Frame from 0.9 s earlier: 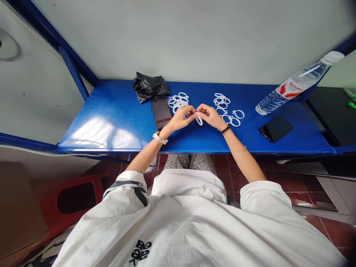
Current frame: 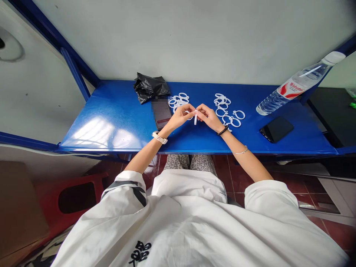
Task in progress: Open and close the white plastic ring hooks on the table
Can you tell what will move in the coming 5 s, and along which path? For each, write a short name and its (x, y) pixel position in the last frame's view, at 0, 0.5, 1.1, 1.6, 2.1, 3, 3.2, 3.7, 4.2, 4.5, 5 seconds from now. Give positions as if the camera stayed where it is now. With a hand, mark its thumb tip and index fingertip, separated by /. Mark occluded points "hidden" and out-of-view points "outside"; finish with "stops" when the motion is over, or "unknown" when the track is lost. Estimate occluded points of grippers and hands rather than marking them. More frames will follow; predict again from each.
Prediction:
white plastic ring hook: (196, 119) (195, 117) (195, 121) (194, 112) (192, 109) (190, 112) hidden hidden hidden hidden hidden
white plastic ring hook: (220, 112) (220, 112) (220, 112) hidden hidden (215, 119) (208, 119) (193, 123) (195, 120) (199, 104) (191, 107)
left hand: (200, 112)/(195, 114) (200, 112)/(196, 114) (200, 114)/(193, 117) (199, 113)/(197, 110) (192, 111)/(195, 113) (185, 109)/(189, 111) (188, 115)/(191, 115) (195, 122)/(194, 121) (197, 118)/(195, 124) (203, 105)/(198, 102) (198, 111)/(195, 108)
right hand: (195, 112)/(197, 114) (194, 113)/(198, 116) (195, 114)/(199, 118) (197, 110)/(198, 113) (203, 113)/(199, 108) (214, 122)/(210, 120) (209, 123)/(205, 124) (197, 128)/(194, 132) (194, 124)/(196, 124) (201, 103)/(200, 104) (195, 102)/(197, 104)

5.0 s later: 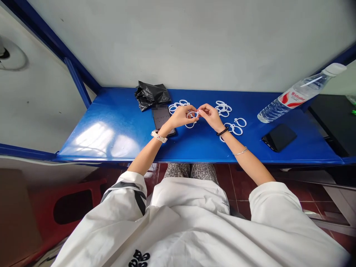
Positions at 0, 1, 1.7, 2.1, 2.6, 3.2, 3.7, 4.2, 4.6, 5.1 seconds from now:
left hand: (199, 119)/(196, 115) (196, 126)/(194, 123) (201, 128)/(196, 127) (201, 127)/(197, 126) (200, 127)/(196, 126) (200, 130)/(196, 127) (199, 127)/(195, 123) (194, 121)/(191, 115) (195, 124)/(192, 118) (191, 121)/(188, 115)
right hand: (197, 110)/(198, 112) (193, 122)/(196, 124) (196, 120)/(198, 124) (196, 119)/(198, 123) (196, 119)/(198, 123) (196, 120)/(198, 124) (195, 118)/(198, 123) (204, 112)/(203, 115) (218, 108)/(218, 112) (220, 113)/(218, 112)

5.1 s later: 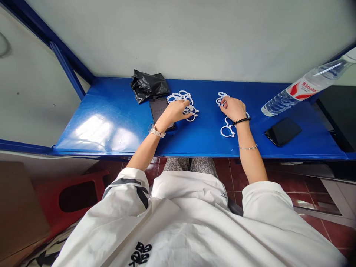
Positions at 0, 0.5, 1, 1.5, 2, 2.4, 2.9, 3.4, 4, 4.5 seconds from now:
white plastic ring hook: (221, 102) (218, 103) (221, 103) (223, 103) (225, 97) (231, 92) (220, 99) (208, 109) (205, 112) (203, 111)
white plastic ring hook: hidden hidden hidden hidden hidden hidden (221, 105) (209, 109) hidden hidden
left hand: (191, 114)/(188, 108) (188, 112)/(190, 105) (188, 112)/(190, 103) (188, 111)/(189, 103) (188, 112)/(190, 105) (188, 112)/(190, 105) (189, 112)/(190, 105) (194, 113)/(196, 107) stops
right hand: (221, 106)/(220, 104) (217, 109)/(217, 106) (218, 102)/(216, 102) (222, 100)/(221, 101) (224, 93)/(227, 95) (232, 88)/(232, 90) (221, 92)/(221, 94) (207, 103)/(209, 105) (206, 108)/(207, 110) (203, 107)/(206, 108)

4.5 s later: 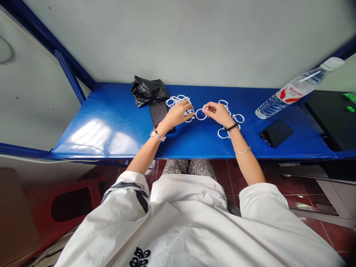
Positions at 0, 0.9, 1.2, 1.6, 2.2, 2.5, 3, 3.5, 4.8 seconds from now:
white plastic ring hook: (201, 114) (196, 113) (195, 113) (196, 115) (196, 116) (195, 116) (193, 118) (192, 109) (193, 114)
left hand: (194, 113)/(193, 111) (195, 119)/(196, 110) (194, 120)/(195, 113) (200, 120)/(198, 115) (206, 120)/(201, 116) (205, 119)/(201, 117) (196, 122)/(193, 120) (201, 112)/(196, 106) (206, 117)/(195, 116)
right hand: (201, 111)/(203, 112) (199, 109)/(197, 107) (198, 110)/(198, 109) (198, 111)/(201, 111) (199, 112)/(204, 113) (198, 113)/(202, 114) (194, 116)/(198, 117) (198, 110)/(198, 111) (190, 119)/(194, 124)

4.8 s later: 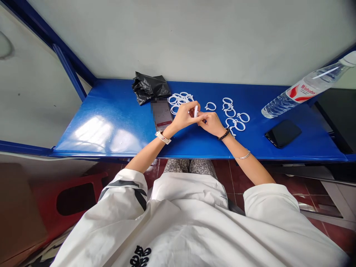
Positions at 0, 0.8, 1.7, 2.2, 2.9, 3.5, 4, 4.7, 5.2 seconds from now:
white plastic ring hook: (196, 112) (196, 114) (196, 114) (195, 110) (198, 117) (199, 117) (199, 119) (191, 116) (191, 116)
left hand: (209, 116)/(197, 115) (209, 119)/(198, 115) (209, 118)/(197, 115) (203, 108)/(200, 109) (198, 114)/(193, 117) (197, 113)/(192, 117) (196, 116)/(192, 120) (188, 107)/(188, 108) (188, 106)/(189, 107)
right hand: (193, 117)/(196, 123) (193, 118)/(198, 124) (193, 118)/(199, 125) (196, 113)/(199, 116) (201, 110)/(202, 116) (201, 112)/(202, 120) (200, 114)/(203, 122) (207, 108)/(205, 108) (207, 112)/(207, 114)

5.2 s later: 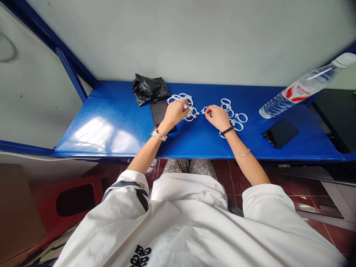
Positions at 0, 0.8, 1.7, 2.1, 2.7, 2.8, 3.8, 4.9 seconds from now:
white plastic ring hook: (206, 111) (196, 114) (198, 120) (197, 121) (200, 121) (201, 121) (198, 124) (199, 114)
left hand: (187, 107)/(188, 108) (200, 120)/(193, 117) (203, 124)/(191, 122) (201, 125)/(189, 123) (206, 123)/(192, 128) (206, 122)/(192, 128) (207, 118)/(192, 128) (210, 117)/(193, 119)
right hand: (206, 113)/(205, 115) (196, 117)/(200, 117) (199, 117)/(203, 120) (199, 118)/(203, 123) (201, 116)/(209, 125) (201, 116)/(209, 124) (200, 115)/(210, 122) (202, 109)/(206, 117)

